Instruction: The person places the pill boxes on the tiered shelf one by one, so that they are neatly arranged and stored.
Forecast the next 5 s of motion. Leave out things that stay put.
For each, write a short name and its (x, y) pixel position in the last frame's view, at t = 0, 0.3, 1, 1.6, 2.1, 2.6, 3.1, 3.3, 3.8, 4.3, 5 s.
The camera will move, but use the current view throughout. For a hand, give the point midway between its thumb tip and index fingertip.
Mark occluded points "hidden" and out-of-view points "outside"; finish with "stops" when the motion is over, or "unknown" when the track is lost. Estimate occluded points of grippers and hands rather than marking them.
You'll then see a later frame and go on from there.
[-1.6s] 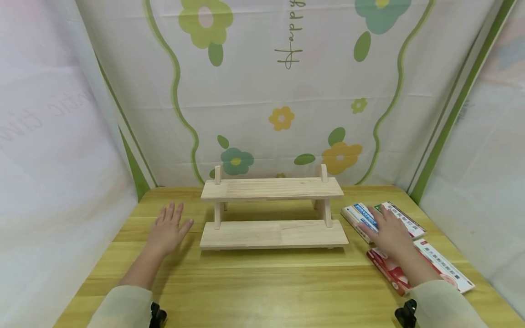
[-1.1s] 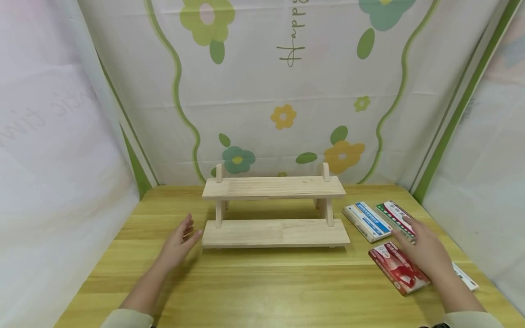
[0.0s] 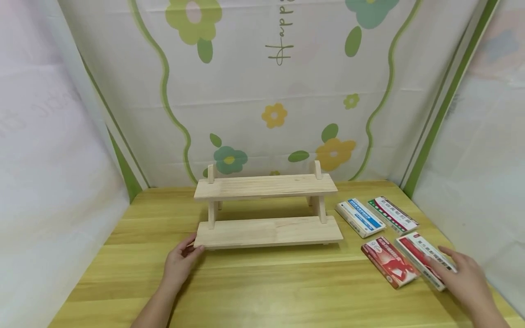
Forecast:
white and red pill box: (426, 259) (429, 258) (428, 259) (416, 229) (381, 200) (329, 190) (297, 185) (286, 185) (258, 188) (243, 188) (238, 186)
right hand: (441, 251) (446, 265) (448, 274) (435, 242) (399, 214) (347, 200) (314, 195) (302, 194) (273, 196) (257, 194) (253, 192)

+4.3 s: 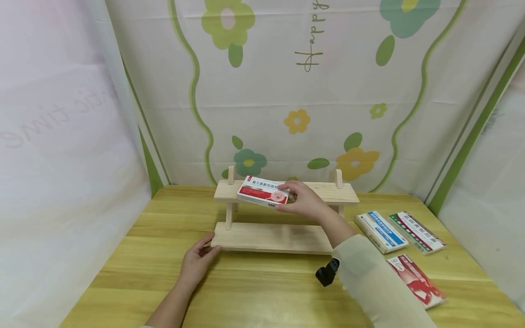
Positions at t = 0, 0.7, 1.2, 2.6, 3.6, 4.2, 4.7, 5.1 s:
right hand: (276, 199) (272, 196) (272, 192) (315, 198) (383, 231) (410, 257) (417, 280) (420, 290)

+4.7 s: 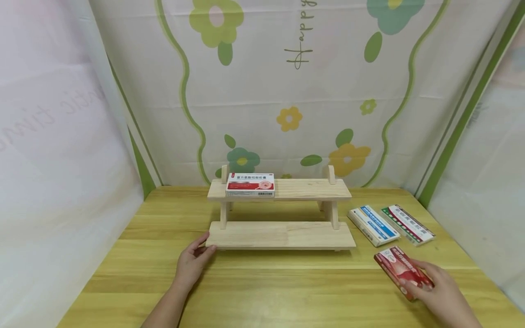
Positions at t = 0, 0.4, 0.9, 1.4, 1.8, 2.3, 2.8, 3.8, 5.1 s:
red pill box: (404, 272) (404, 272) (404, 272) (405, 267) (405, 248) (395, 227) (375, 208) (317, 192) (303, 190)
right hand: (409, 270) (412, 281) (413, 284) (417, 277) (418, 256) (408, 238) (388, 218) (327, 200) (316, 196)

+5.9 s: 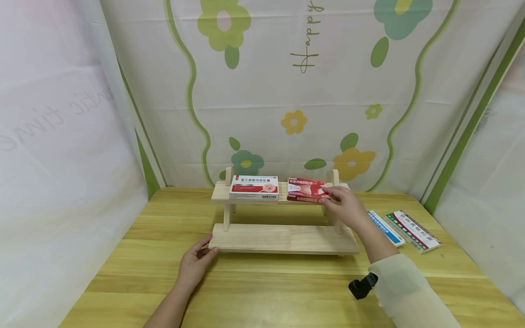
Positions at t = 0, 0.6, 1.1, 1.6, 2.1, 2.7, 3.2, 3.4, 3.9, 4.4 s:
right hand: (323, 194) (326, 192) (345, 195) (375, 209) (388, 225) (391, 234) (391, 239) (391, 240) (391, 241) (393, 236)

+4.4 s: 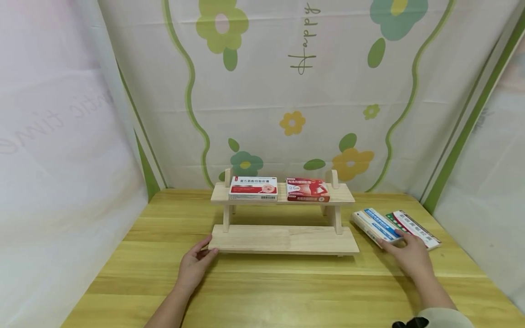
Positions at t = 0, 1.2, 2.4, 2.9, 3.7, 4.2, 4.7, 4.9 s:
blue and white pill box: (377, 228) (379, 189) (319, 182) (294, 189) (261, 220) (254, 232) (252, 238) (252, 238)
right hand: (392, 236) (397, 200) (338, 191) (313, 200) (280, 225) (271, 236) (268, 242) (268, 241)

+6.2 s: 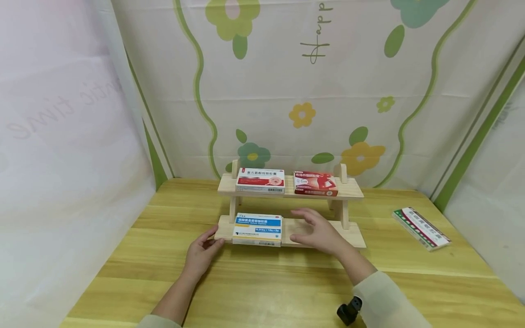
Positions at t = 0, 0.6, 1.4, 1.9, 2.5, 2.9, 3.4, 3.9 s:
white pill box with green and maroon stripes: (422, 228) (422, 228) (422, 228) (422, 228) (423, 227) (423, 227) (423, 226) (426, 213)
right hand: (290, 226) (333, 220) (402, 218) (421, 225) (435, 234) (437, 238) (438, 237) (444, 227)

